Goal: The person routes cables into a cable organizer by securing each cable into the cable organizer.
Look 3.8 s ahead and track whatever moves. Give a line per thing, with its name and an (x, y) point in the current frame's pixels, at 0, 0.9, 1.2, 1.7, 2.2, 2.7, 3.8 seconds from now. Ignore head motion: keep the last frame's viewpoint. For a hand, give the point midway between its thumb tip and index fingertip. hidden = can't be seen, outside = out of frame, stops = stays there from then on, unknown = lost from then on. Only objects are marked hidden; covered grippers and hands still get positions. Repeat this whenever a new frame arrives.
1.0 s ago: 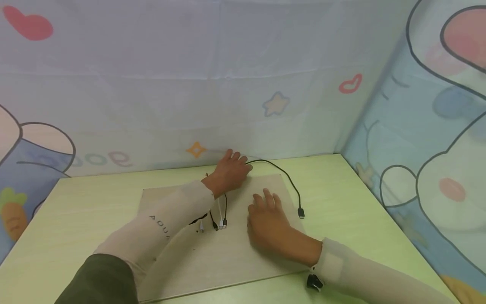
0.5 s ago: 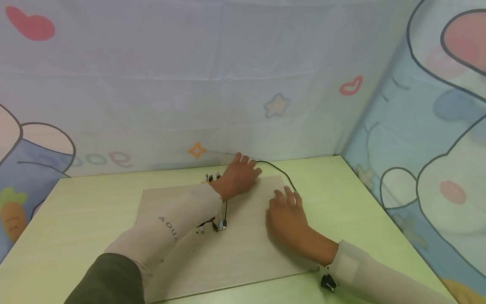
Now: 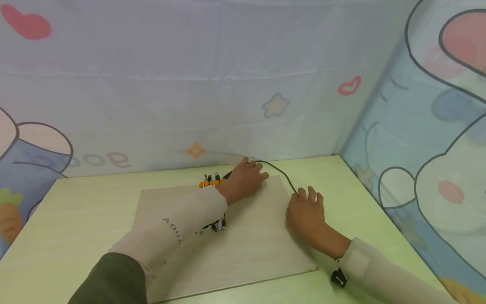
left hand: (259, 179) (272, 181) (274, 177) (269, 173) (262, 170) (264, 169) (271, 161)
right hand: (291, 202) (297, 207) (299, 206) (297, 207) (297, 210) (300, 213) (299, 207)

